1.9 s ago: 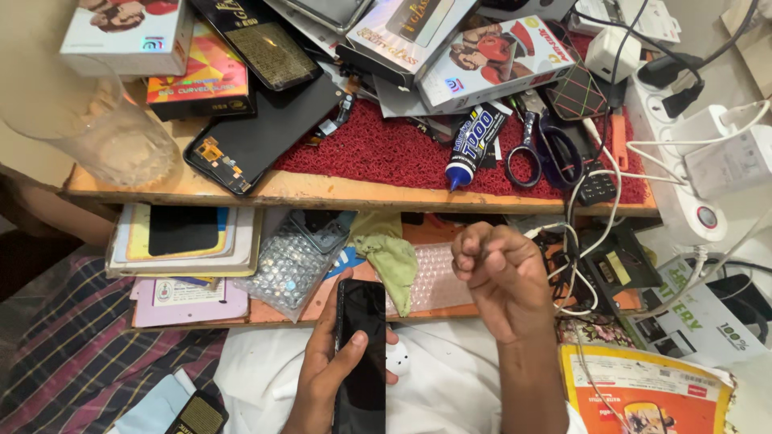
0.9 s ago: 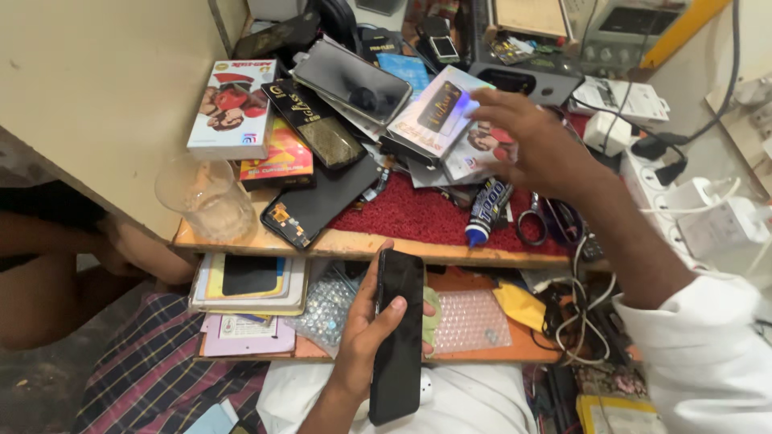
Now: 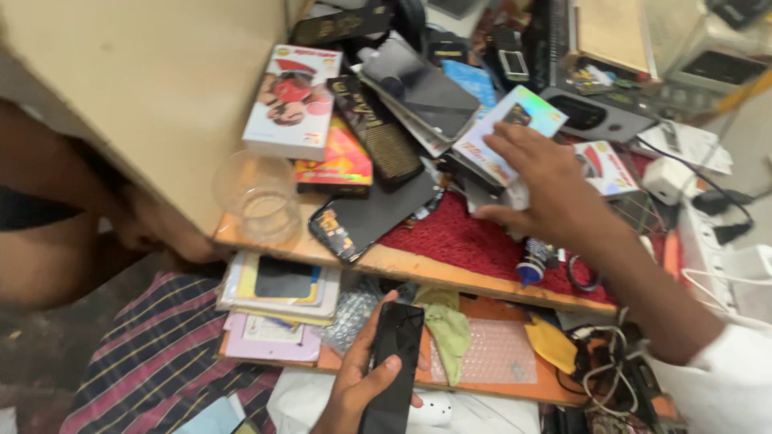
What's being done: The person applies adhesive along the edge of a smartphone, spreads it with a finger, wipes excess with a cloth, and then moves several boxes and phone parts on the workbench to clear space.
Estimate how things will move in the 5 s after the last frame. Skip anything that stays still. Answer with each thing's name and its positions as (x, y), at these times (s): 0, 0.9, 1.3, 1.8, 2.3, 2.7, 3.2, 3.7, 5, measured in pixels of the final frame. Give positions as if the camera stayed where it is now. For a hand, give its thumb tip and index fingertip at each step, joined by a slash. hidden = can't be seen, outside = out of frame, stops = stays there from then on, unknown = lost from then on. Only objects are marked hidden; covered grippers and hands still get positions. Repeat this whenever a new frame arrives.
black smartphone: (392, 371) hidden hidden (411, 321) (425, 344) (428, 357) (422, 358) (416, 353) (399, 344)
holographic white screen protector box: (507, 135) (525, 178) (595, 151) outside (679, 125) (714, 125) stops
white and red anti-static box: (591, 171) (571, 165) (564, 163) outside (686, 164) (716, 161) stops
white paper sleeve: hidden (481, 193) (481, 193) (481, 193) (481, 193) (480, 192) (495, 199) (437, 79) (441, 53)
mint-green smartphone: (420, 87) (420, 87) (420, 87) (420, 87) (420, 87) (420, 87) (420, 87) (420, 87) (449, 82)
right hand: (489, 210)/(495, 145) (557, 221)/(517, 137) (608, 205)/(583, 96) outside (716, 153)/(723, 105) (518, 218)/(502, 158) (520, 223)/(503, 166) (455, 88)/(463, 63) (447, 61)/(446, 64)

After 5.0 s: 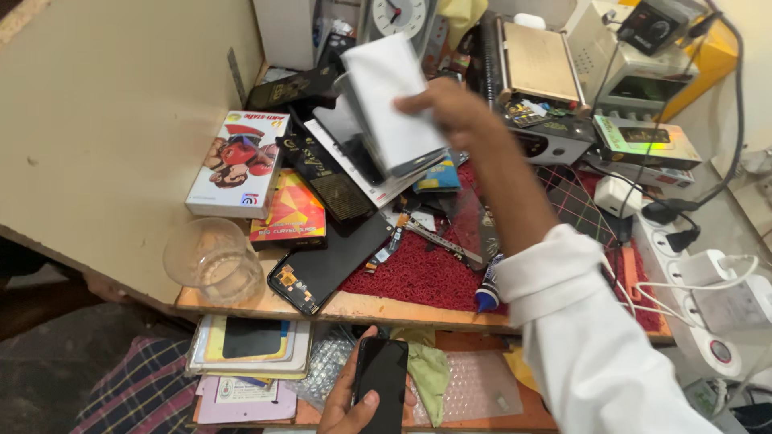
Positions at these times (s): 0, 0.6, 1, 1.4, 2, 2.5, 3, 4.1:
white paper sleeve: (392, 99) (400, 129) (400, 125) (400, 122) (493, 87) (428, 108) (631, 72) (652, 141)
mint-green smartphone: (392, 130) (401, 154) (404, 151) (402, 157) (501, 141) (435, 150) hidden (467, 114)
phone with worn silver back: hidden (383, 163) (405, 156) (425, 150) (464, 138) (396, 137) (429, 150) (429, 150)
right hand: (395, 108)/(397, 109) (400, 129)/(406, 131) (398, 125)/(408, 130) (400, 120)/(406, 124) (491, 100)/(459, 110) (438, 104)/(434, 93) (656, 57)/(665, 33) (488, 117)/(478, 112)

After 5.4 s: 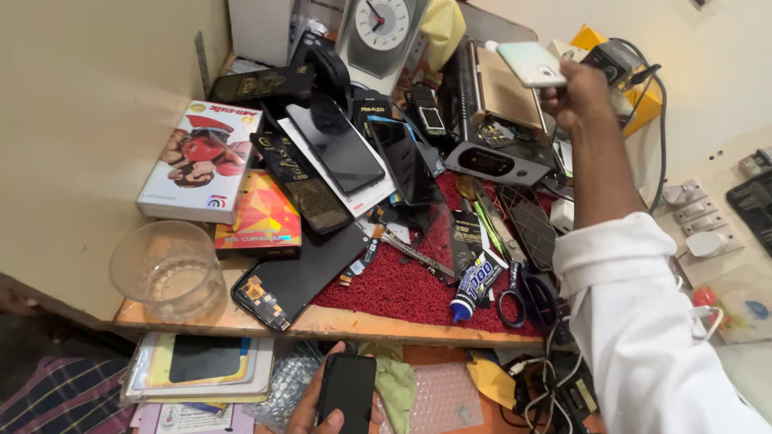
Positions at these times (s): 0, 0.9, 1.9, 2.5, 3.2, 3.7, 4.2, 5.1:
mint-green smartphone: (531, 64) (521, 93) (519, 85) hidden hidden hidden hidden hidden
phone with worn silver back: (404, 163) (404, 163) (482, 112) (515, 82) (502, 86) stops
dark blue smartphone: (337, 145) (337, 145) (337, 145) (337, 145) (324, 140) (379, 107) (495, 63) (520, 83)
right hand: (566, 61)/(557, 69) (459, 102)/(483, 86) (519, 106)/(480, 98) (537, 83)/(548, 83) (335, 180)/(366, 144) (444, 92)/(383, 112) (527, 79)/(489, 67) (523, 70)/(536, 68)

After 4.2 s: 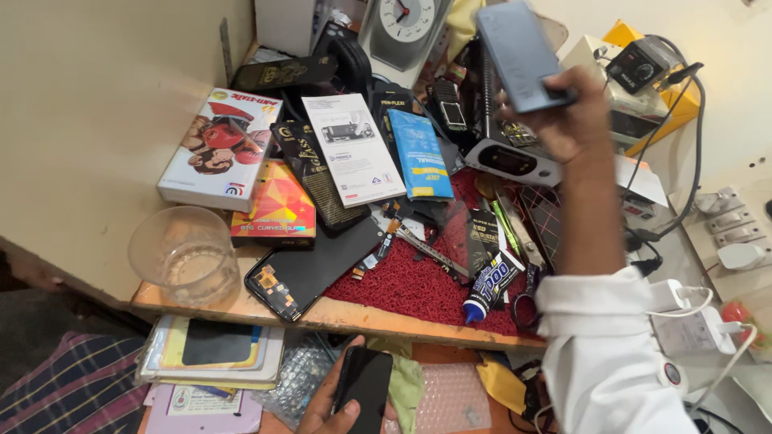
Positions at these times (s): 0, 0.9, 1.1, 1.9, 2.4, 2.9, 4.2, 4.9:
black smartphone: (361, 391) (363, 398) (365, 403) (367, 411) (366, 414) (371, 421) (370, 402) outside
dark blue smartphone: (523, 57) (547, 80) (554, 85) stops
white printed leaflet: (353, 148) (353, 148) (353, 148) (415, 147) (444, 129) (550, 173) (610, 225) (580, 234)
blue and yellow packet: (420, 154) (420, 154) (420, 154) (425, 194) (436, 177) (500, 210) (610, 201) (447, 394)
left hand: (357, 404)/(356, 343) (361, 400)/(360, 341) (365, 400)/(366, 341) (366, 406)/(370, 346) (366, 408)/(367, 346) (372, 411)/(372, 351) (361, 412)/(368, 352) (308, 411)/(315, 341)
right hand: (555, 75)/(515, 61) (551, 66)/(565, 64) (428, 113)/(433, 116) (426, 156)/(440, 158) (457, 132)/(458, 132) (567, 181)/(577, 175) (637, 209)/(563, 179) (474, 374)/(456, 367)

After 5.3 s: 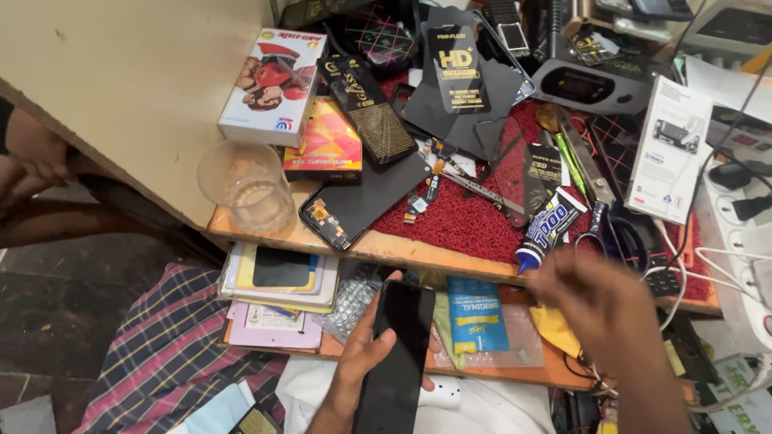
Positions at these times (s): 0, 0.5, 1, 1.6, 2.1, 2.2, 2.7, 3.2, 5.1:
black smartphone: (396, 358) (383, 337) (385, 337) (384, 345) (379, 344) (379, 345) (390, 347) (393, 347) hidden
bunch of black HD+ cards: (458, 75) (459, 65) (469, 45) (422, 41) (402, 77) (433, 61) (644, 55) (564, 149) (564, 149)
black and gold glass card: (367, 108) (367, 108) (367, 108) (367, 108) (355, 52) (382, 32) (421, 123) (408, 112) outside
left hand: (390, 335)/(395, 277) (374, 334)/(379, 279) (376, 335)/(380, 279) (377, 335)/(380, 281) (370, 338)/(373, 283) (373, 337)/(376, 284) (385, 343)/(389, 290) (387, 341)/(390, 288) unknown
right hand: (536, 283)/(539, 282) (469, 89)/(528, 75) (465, 46)/(481, 30) (434, 37)/(432, 9) (411, 70)/(407, 54) (437, 57)/(430, 39) (636, 55)/(650, 5) (429, 158)/(455, 124) outside

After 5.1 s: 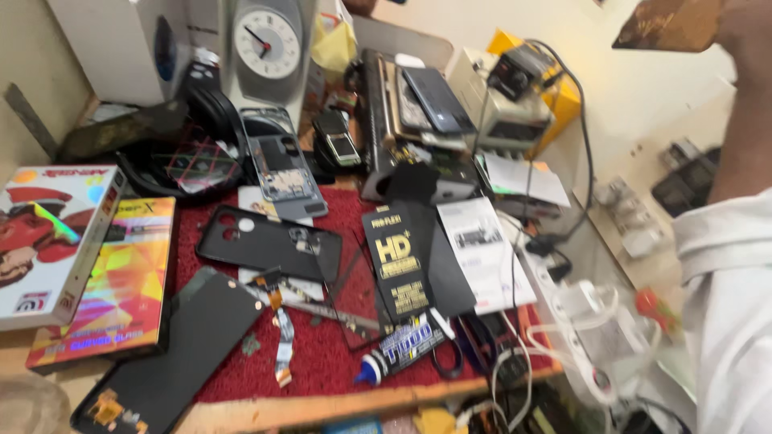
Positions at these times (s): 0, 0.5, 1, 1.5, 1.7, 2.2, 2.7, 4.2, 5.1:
black phone display with orange flex cable: (169, 353) (169, 353) (169, 353) (185, 348) (199, 351) (208, 343) outside outside outside
clear glass screen protector: (353, 283) (353, 283) (353, 283) (353, 283) (353, 283) (353, 283) (353, 283) (353, 283) (403, 229)
right hand: outside (625, 60)/(647, 62) unknown

